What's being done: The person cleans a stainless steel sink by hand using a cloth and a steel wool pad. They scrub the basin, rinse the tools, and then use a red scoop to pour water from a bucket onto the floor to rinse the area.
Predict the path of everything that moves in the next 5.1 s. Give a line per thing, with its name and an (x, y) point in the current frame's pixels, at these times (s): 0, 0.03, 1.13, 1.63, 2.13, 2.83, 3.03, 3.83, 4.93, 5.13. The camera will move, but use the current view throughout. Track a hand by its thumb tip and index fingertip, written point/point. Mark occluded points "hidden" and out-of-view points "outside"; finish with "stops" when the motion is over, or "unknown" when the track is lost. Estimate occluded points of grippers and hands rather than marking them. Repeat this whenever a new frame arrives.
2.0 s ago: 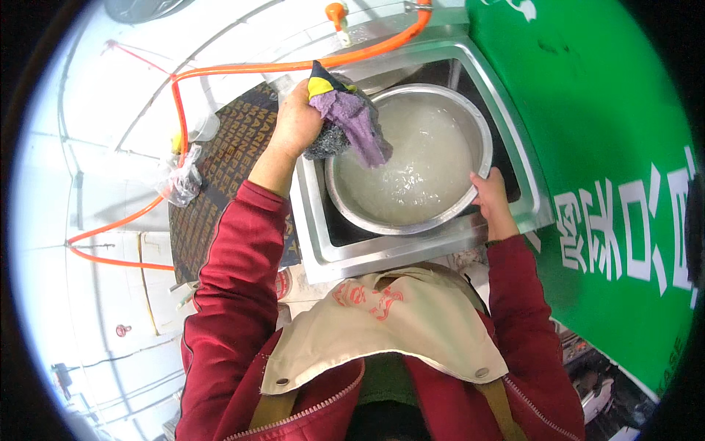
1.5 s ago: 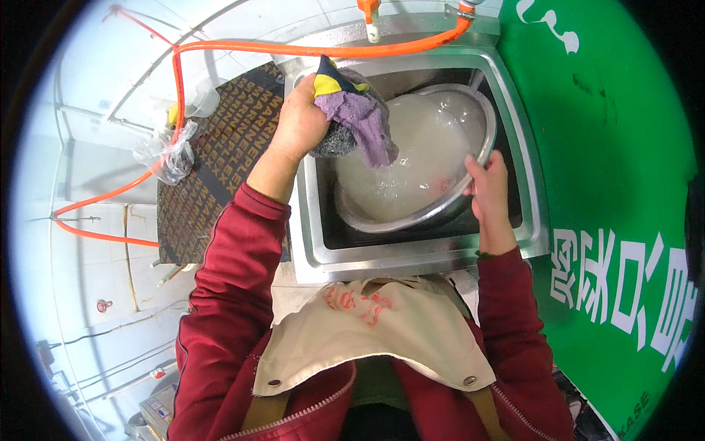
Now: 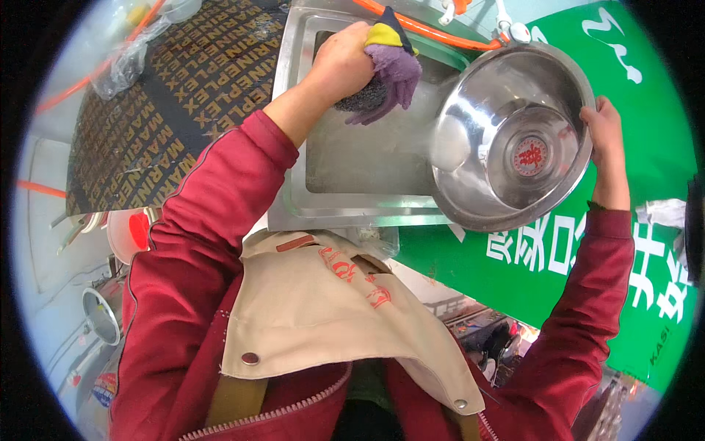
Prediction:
large stainless steel basin: (512, 137) (516, 137) (448, 142) (407, 143) (412, 148) (262, 106) (227, 120) (230, 138) (240, 125) (241, 125)
bunch of purple and yellow-dotted cloths: (391, 66) (390, 67) (442, 84) (398, 188) (229, 156) stops
gray steel wool pad: (361, 97) (360, 98) (403, 113) (262, 134) (188, 159) stops
left hand: (380, 51)/(380, 41) (380, 52)/(380, 43) (431, 71)/(435, 63) (379, 182)/(409, 163) (314, 142)/(306, 141) (155, 171)/(143, 163) (146, 201)/(138, 195) (160, 226)/(152, 223) (165, 216)/(154, 214) (165, 216)/(155, 214)
right hand: (582, 107)/(583, 107) (584, 105)/(586, 104) (551, 163)/(554, 159) (508, 201)/(505, 182) (504, 200)/(501, 179) (385, 142)/(375, 142) (378, 122)/(371, 116) (351, 157)/(351, 156) (349, 144)/(348, 142) (348, 142)/(347, 138)

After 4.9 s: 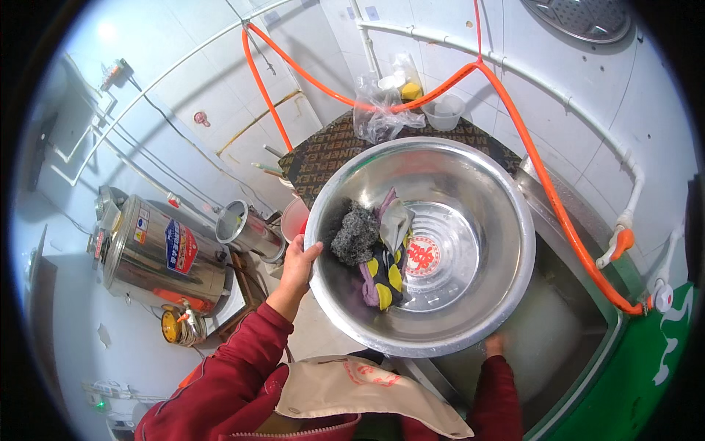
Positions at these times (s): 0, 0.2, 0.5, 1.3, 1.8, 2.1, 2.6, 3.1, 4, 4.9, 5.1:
large stainless steel basin: (420, 246) (420, 246) (420, 246) (419, 247) (419, 247) (419, 248) (416, 251) (415, 263) stops
right hand: (488, 331)/(490, 329) (489, 329)/(492, 326) (494, 329)/(500, 326) (486, 336)/(497, 329) (496, 325)/(500, 321) (498, 323)/(503, 320) (503, 326)/(508, 322) (504, 328)/(508, 325) (493, 327)/(497, 325) (486, 327)/(497, 320) (485, 326)/(493, 319)

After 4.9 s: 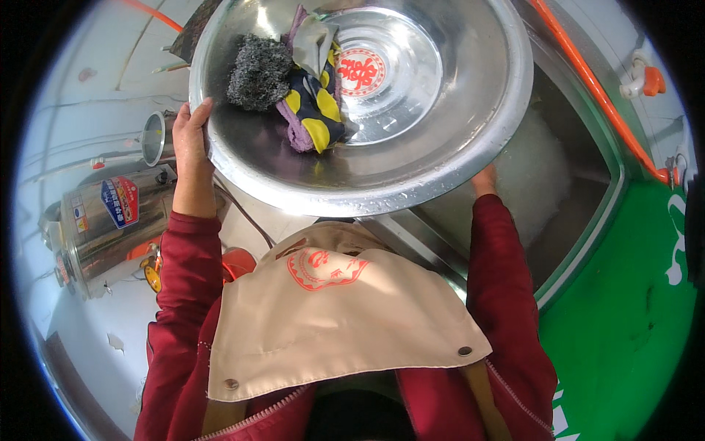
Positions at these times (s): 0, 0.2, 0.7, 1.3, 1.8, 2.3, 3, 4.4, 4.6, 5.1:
large stainless steel basin: (361, 79) (360, 86) (343, 80) (325, 68) (322, 69) (324, 65) (344, 69) (356, 69) stops
left hand: (207, 98)/(208, 95) (206, 99)/(206, 95) (201, 102)/(200, 97) (196, 101)/(195, 98) (197, 100)/(197, 97) (195, 104)/(194, 100) (208, 104)/(207, 99) (401, 217)/(397, 210) (461, 168)/(453, 168) (499, 152)/(508, 166)
right hand: (464, 157)/(475, 149) (462, 156)/(469, 148) (467, 168)/(468, 167) (459, 178)/(459, 176) (466, 170)/(466, 172) (468, 176)/(466, 178) (476, 172)/(478, 170) (491, 162)/(490, 166) (507, 159)/(496, 160) (498, 159)/(496, 162)

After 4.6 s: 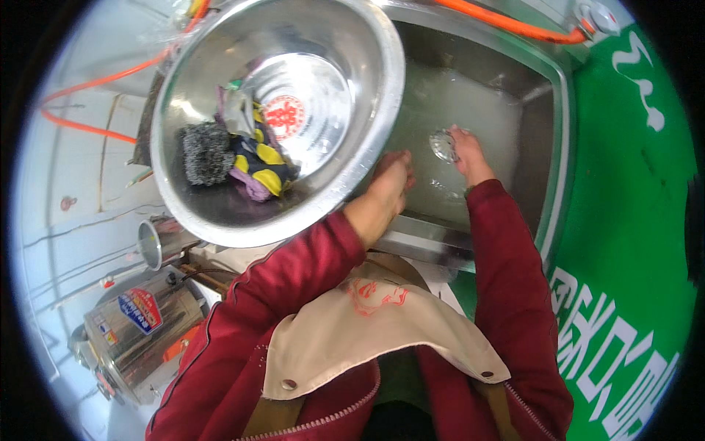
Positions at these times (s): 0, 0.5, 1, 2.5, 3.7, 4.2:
gray steel wool pad: (207, 153) (207, 153) (207, 153) (207, 153) (210, 144) (516, 97)
round metal drain strainer: (444, 146) hidden hidden (454, 127) hidden (439, 164)
left hand: (407, 152)/(404, 157) (440, 122)/(457, 129) (410, 119)/(441, 119) (458, 124)/(456, 118) (417, 162)/(421, 168) (438, 158)/(430, 150)
right hand: (453, 125)/(445, 131) (444, 128)/(445, 132) (426, 123)/(421, 117) (459, 111)/(453, 111) (207, 147)/(198, 118) (543, 102)/(537, 82)

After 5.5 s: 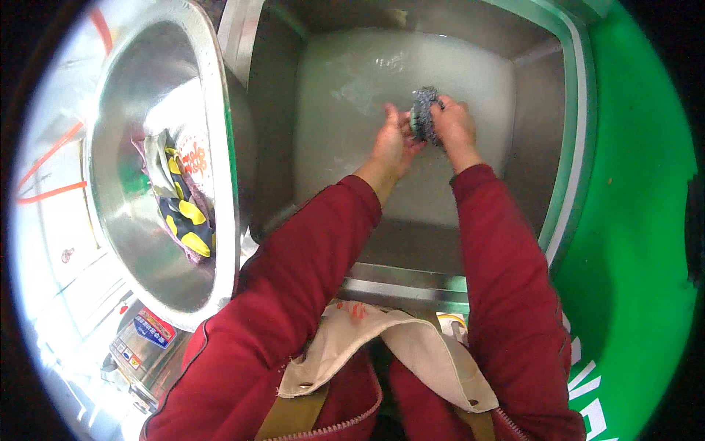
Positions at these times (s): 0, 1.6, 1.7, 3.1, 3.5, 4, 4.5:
gray steel wool pad: (426, 116) (442, 128) (425, 131) (437, 137) (417, 135) (403, 132) (457, 123)
round metal drain strainer: (412, 123) (394, 127) (392, 126) (391, 123) (396, 132) (376, 123) (356, 114)
left hand: (379, 104)/(412, 110) (391, 123)/(396, 118) (392, 124)/(396, 119) (375, 120)/(380, 116) (387, 116)/(402, 117) (388, 104)/(416, 111) (369, 118)/(353, 105)
right hand: (421, 114)/(428, 102) (443, 121)/(445, 102) (432, 125)/(431, 107) (439, 132)/(432, 112) (422, 125)/(421, 106) (411, 132)/(407, 126) (462, 128)/(460, 112)

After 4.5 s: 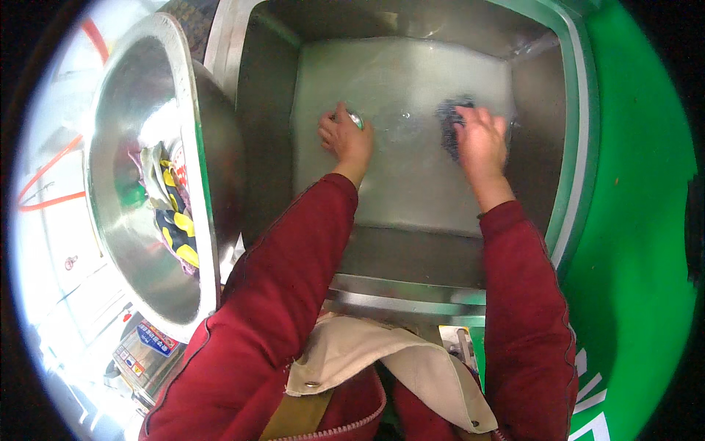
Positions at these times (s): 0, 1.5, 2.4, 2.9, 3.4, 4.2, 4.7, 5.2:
gray steel wool pad: (455, 127) (464, 186) (183, 181) stops
round metal drain strainer: (352, 121) hidden (378, 189) (440, 166) (491, 163) (495, 215) (486, 215) (481, 218)
left hand: (366, 125)/(349, 112) (366, 207)/(370, 184) (326, 147)/(370, 166) (377, 198)/(378, 182) (317, 242)/(315, 215) (228, 314)/(229, 303) (241, 294)/(243, 294) (242, 286)/(243, 284)
right hand: (460, 132)/(458, 115) (468, 165)/(467, 153) (380, 195)/(382, 186) (453, 160)/(462, 150) (505, 158)/(506, 152) (510, 213)/(509, 202) (501, 211)/(497, 198) (496, 215)/(494, 202)

